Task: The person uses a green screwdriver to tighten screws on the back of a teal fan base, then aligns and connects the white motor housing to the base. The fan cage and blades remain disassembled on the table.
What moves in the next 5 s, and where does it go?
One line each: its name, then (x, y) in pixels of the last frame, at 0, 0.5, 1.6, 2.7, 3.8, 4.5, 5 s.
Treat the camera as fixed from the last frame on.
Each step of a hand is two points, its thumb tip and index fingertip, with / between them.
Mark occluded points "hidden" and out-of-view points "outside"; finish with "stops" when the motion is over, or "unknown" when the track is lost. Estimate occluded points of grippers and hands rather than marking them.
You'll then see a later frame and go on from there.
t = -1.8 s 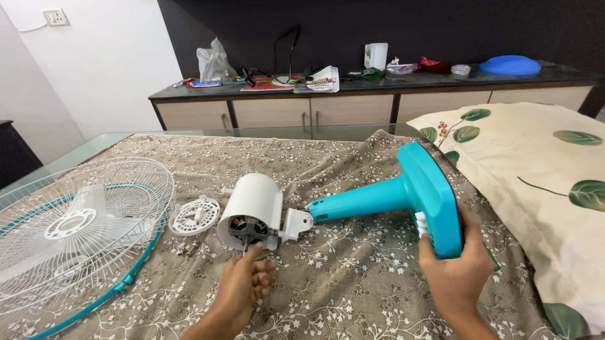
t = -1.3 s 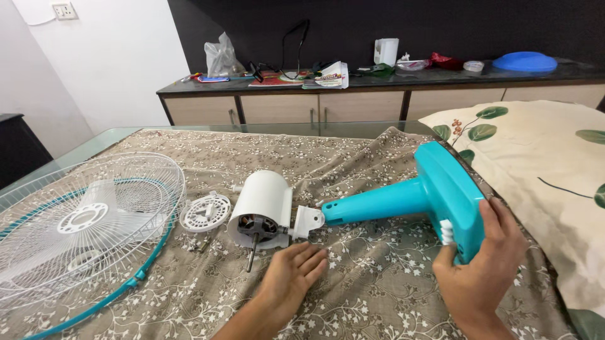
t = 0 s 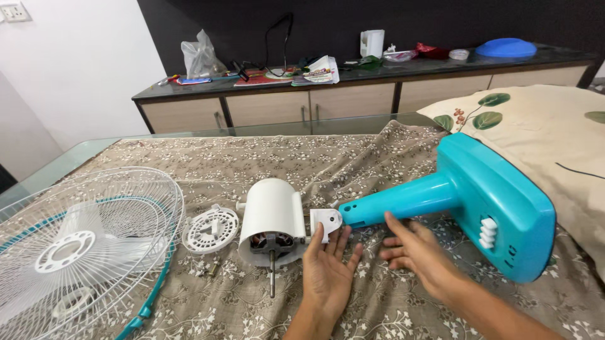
teal fan base with neck: (459, 194) (471, 196) (482, 194) (477, 196) (466, 195) stops
left hand: (319, 226)/(330, 222) (320, 227)/(331, 224) (323, 234)/(335, 227) (329, 234)/(336, 230) (324, 227)/(336, 219) (329, 228)/(339, 220) (342, 236)/(363, 245)
right hand: (388, 220)/(397, 225) (403, 204)/(402, 207) (420, 198)/(407, 202) (413, 203)/(414, 204) (363, 231)/(355, 213) (363, 222)/(352, 209) (357, 218)/(354, 208)

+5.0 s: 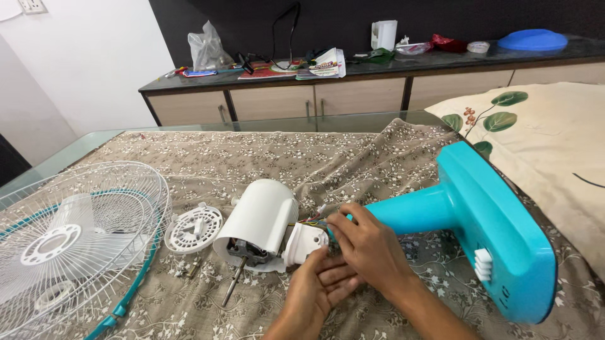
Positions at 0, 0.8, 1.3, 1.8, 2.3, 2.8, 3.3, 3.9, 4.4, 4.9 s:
left hand: (319, 247)/(343, 258) (322, 230)/(319, 219) (320, 231)/(317, 223) (322, 233)/(319, 226) (320, 234)/(320, 227) (318, 233)/(320, 228) (319, 236)/(322, 228) (322, 234)/(321, 226) (319, 238)/(322, 231) (318, 237)/(322, 229)
right hand: (334, 230)/(332, 219) (333, 231)/(334, 221) (330, 232)/(329, 215) (334, 234)/(335, 230) (346, 230)/(344, 225) (335, 239)/(334, 229) (335, 242)/(340, 227) (337, 238)/(335, 227) (334, 237)/(335, 237) (333, 237)/(337, 235)

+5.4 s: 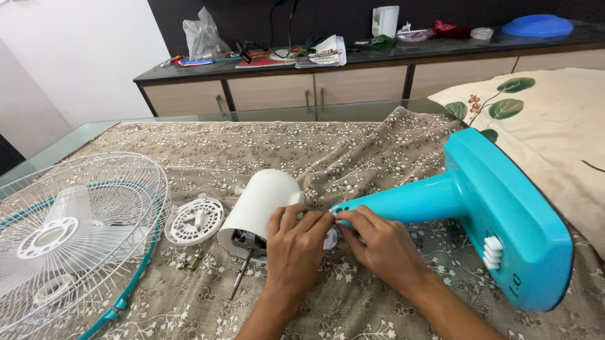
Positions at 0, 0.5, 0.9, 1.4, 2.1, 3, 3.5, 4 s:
right hand: (342, 228)/(341, 215) (344, 227)/(341, 218) (341, 219)/(350, 226) (339, 226)/(342, 215) (340, 226)/(339, 214) (335, 232)/(337, 219) (335, 223)/(337, 214) (331, 213)/(334, 211)

